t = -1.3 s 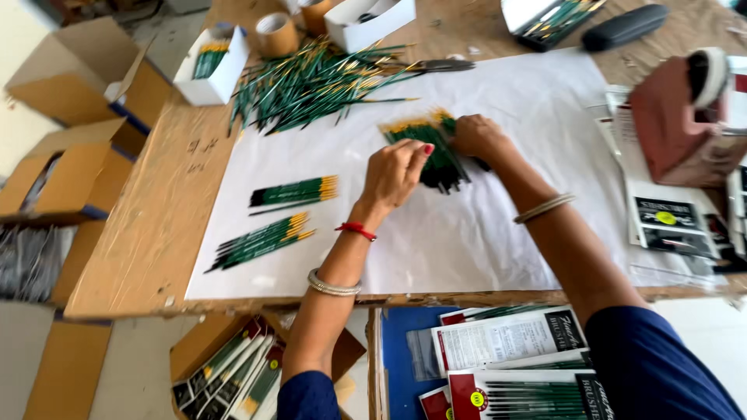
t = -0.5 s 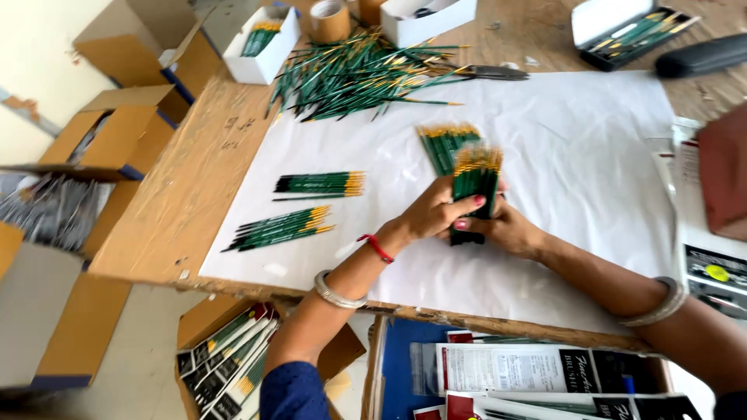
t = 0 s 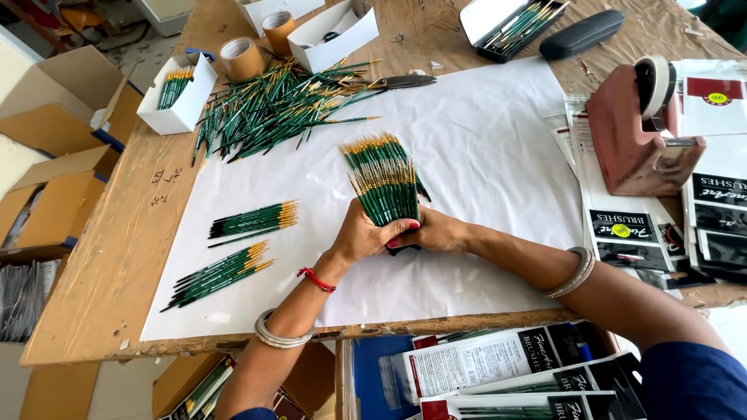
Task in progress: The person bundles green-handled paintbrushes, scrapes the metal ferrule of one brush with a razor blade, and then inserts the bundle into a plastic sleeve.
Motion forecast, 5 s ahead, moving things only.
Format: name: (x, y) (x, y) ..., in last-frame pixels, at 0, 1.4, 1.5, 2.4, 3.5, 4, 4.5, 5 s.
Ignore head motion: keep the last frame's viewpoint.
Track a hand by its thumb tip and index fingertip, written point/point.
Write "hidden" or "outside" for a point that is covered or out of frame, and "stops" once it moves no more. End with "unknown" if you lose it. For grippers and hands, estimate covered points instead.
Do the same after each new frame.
single green paintbrush: hidden hidden hidden hidden hidden (331, 151) (280, 166) (274, 155)
left hand: (412, 222)/(412, 206) (324, 111)/(336, 103) (359, 146)/(391, 152) (416, 217)/(427, 202) (415, 209)/(419, 191) (326, 152)/(330, 143) (314, 139)/(309, 117) (412, 213)/(416, 203)
right hand: (391, 245)/(384, 237) (390, 237)/(377, 230) (392, 236)/(378, 228) (398, 237)/(390, 238) (392, 238)/(385, 237) (390, 240)/(379, 239) (393, 236)/(382, 229) (392, 232)/(392, 193)

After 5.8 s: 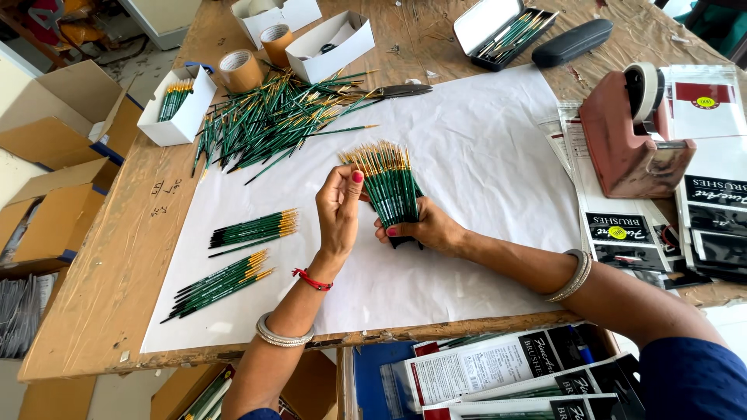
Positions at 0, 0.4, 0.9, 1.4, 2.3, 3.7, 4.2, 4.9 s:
bundle of green paintbrushes: (394, 198) (397, 196) (397, 199) (401, 196) (403, 206) (422, 157) (431, 181) (450, 229)
small bunch of green paintbrushes: hidden (360, 199) (348, 192) (355, 200) (357, 197) (291, 266) (324, 261) (312, 287)
left hand: (353, 173)/(367, 173) (359, 171)/(364, 169) (368, 175)/(371, 178) (358, 171)/(367, 175) (374, 178)/(381, 185) (317, 264)/(291, 249) (340, 261)/(316, 250) (356, 259)/(366, 232)
right hand: (388, 231)/(379, 225) (390, 228)/(377, 219) (389, 230)/(374, 220) (392, 229)/(374, 218) (393, 231)/(373, 215) (414, 171)/(425, 170) unknown

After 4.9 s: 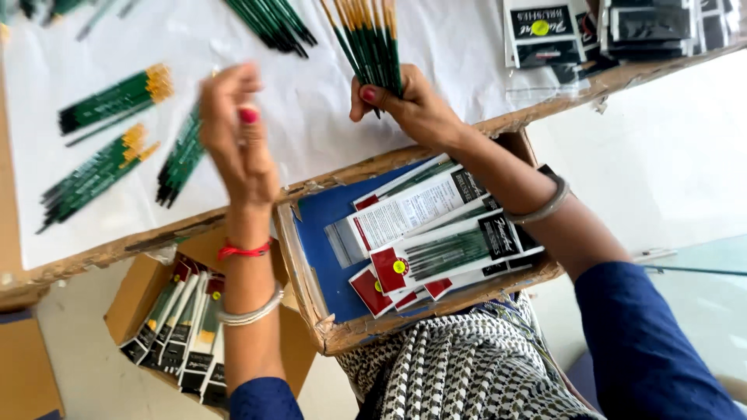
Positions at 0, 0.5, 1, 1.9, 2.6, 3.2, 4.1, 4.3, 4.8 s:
bundle of green paintbrushes: (371, 49) (357, 75) (349, 76) (357, 78) (355, 87) (358, 85) (360, 73) (354, 81) (351, 81)
left hand: (248, 109)/(259, 74) (391, 103)/(391, 93) (384, 108)/(385, 84) (355, 90)/(352, 74) (261, 58)/(265, 45) (333, 97)/(324, 102) (307, 82)/(336, 53) (322, 83)/(340, 55) (359, 97)/(359, 89)
right hand: (361, 95)/(356, 110) (357, 129)/(352, 124) (355, 133)/(345, 101) (357, 133)/(350, 126) (356, 140)/(347, 138) (356, 135)/(342, 129) (354, 127)/(345, 124) (352, 129)/(352, 130) (353, 133)/(351, 130)

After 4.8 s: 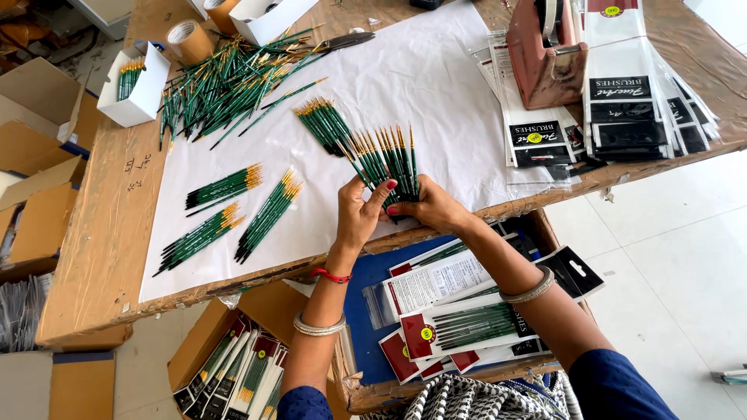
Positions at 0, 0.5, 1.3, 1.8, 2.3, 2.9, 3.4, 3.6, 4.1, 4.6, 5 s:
bundle of green paintbrushes: (389, 171) (387, 173) (388, 170) (392, 174) (392, 172) (390, 176) (389, 173) (390, 172) (392, 174) (385, 172) (401, 155)
few green paintbrushes: hidden hidden hidden (273, 106) (327, 146) (266, 102) (309, 178) (345, 185) (377, 162) (244, 189) (332, 183)
left hand: (392, 182)/(393, 177) (383, 182)/(379, 182) (379, 182)/(376, 183) (291, 120)/(294, 116) (345, 157)/(352, 149) (302, 113)/(302, 111) (313, 167)/(317, 170) (360, 166)/(362, 170) (393, 152)/(385, 149) (241, 166)/(257, 170) (331, 193)/(329, 193)
right hand: (389, 209)/(388, 207) (388, 210)/(385, 209) (387, 210)/(383, 206) (389, 211)/(380, 206) (388, 208)/(377, 204) (385, 211)/(378, 208) (384, 210)/(375, 207) (385, 209)/(377, 204) (388, 207)/(389, 206) (381, 208)/(370, 200) (394, 186)/(389, 193)

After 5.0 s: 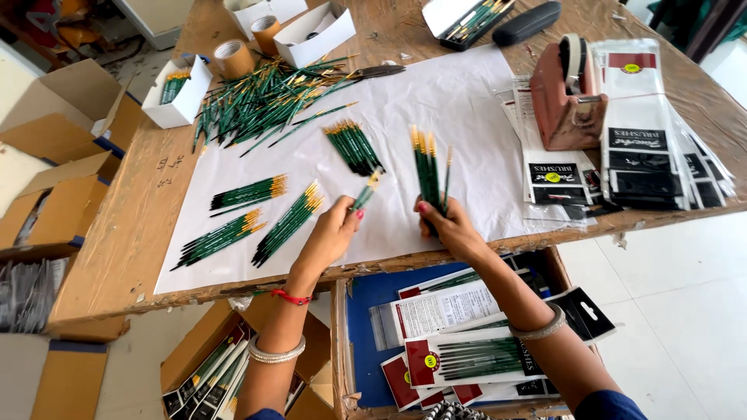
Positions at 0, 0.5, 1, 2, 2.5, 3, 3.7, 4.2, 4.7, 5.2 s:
bundle of green paintbrushes: (428, 181) (428, 166) (417, 194) (420, 195) (423, 194) (425, 195) (373, 216) (338, 226) (333, 213) (330, 216)
left hand: (358, 210)/(355, 210) (300, 104)/(303, 92) (404, 187)/(404, 178) (407, 179)/(402, 191) (394, 174)/(398, 176) (405, 173)/(411, 178) (398, 193)/(394, 211) (363, 231)/(336, 230) (362, 226)/(333, 204) (362, 230)/(333, 209)
right hand: (418, 210)/(413, 216) (438, 188)/(425, 204) (410, 221)/(398, 216) (411, 226)/(399, 219) (412, 225)/(399, 214) (413, 224)/(401, 216) (412, 239)/(397, 218) (418, 220)/(407, 213) (372, 142)/(387, 140) (357, 141)/(366, 134)

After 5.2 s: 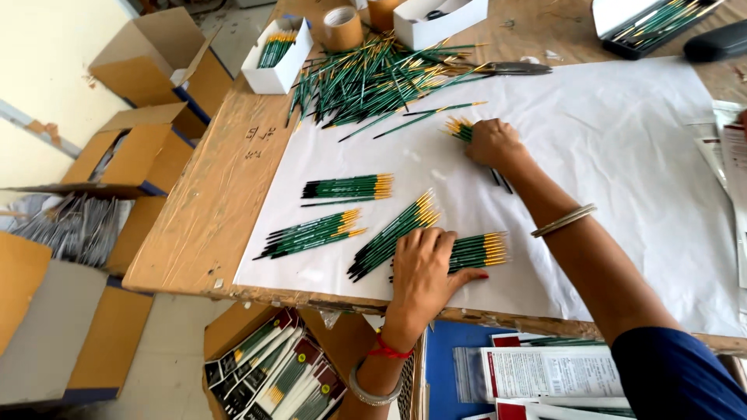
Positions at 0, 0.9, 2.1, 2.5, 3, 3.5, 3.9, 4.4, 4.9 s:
bundle of green paintbrushes: (461, 253) (490, 287) stops
bundle of green paintbrushes: (481, 148) (624, 261) (588, 251) (589, 248) (601, 252) (587, 251) (602, 254) stops
single green paintbrush: hidden hidden hidden hidden hidden (564, 215) (525, 204) (519, 234) (544, 271)
left hand: (486, 273)/(452, 236) (605, 277)/(601, 246) (611, 285)/(603, 281) (603, 281)/(602, 276) (585, 247)/(579, 239) (560, 208)/(556, 206) (513, 205)/(525, 196) (511, 238)/(516, 227) (581, 260)/(572, 255)
right hand: (471, 147)/(481, 140) (576, 280)/(567, 273) (558, 287)/(552, 280) (561, 286)/(556, 279) (562, 289)/(556, 272) (560, 291)/(552, 275) (568, 297)/(560, 280) (567, 297)/(556, 276) (566, 291)/(560, 267)

